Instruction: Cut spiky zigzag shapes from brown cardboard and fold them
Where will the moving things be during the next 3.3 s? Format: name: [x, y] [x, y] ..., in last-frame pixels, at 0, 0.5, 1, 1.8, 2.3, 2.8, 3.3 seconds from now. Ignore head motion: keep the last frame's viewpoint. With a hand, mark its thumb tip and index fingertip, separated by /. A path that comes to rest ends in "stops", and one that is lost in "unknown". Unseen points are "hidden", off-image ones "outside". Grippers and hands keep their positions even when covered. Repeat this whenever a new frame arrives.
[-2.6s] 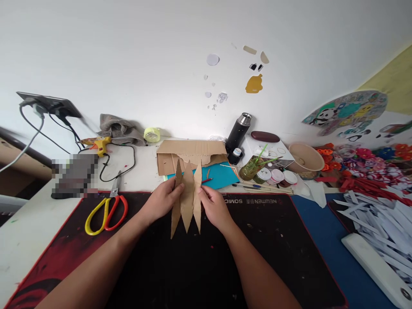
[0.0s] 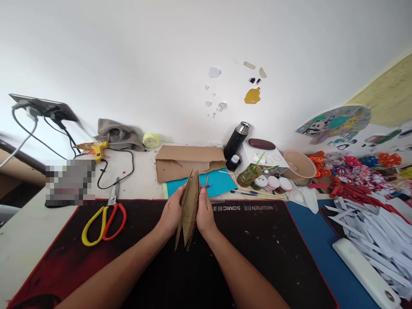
right hand: [203, 187]/[190, 184] [203, 187]/[190, 188] [200, 186]/[188, 189] [208, 184]/[191, 186] [193, 186]/[184, 188] [197, 185]/[185, 187] [198, 185]/[186, 188]

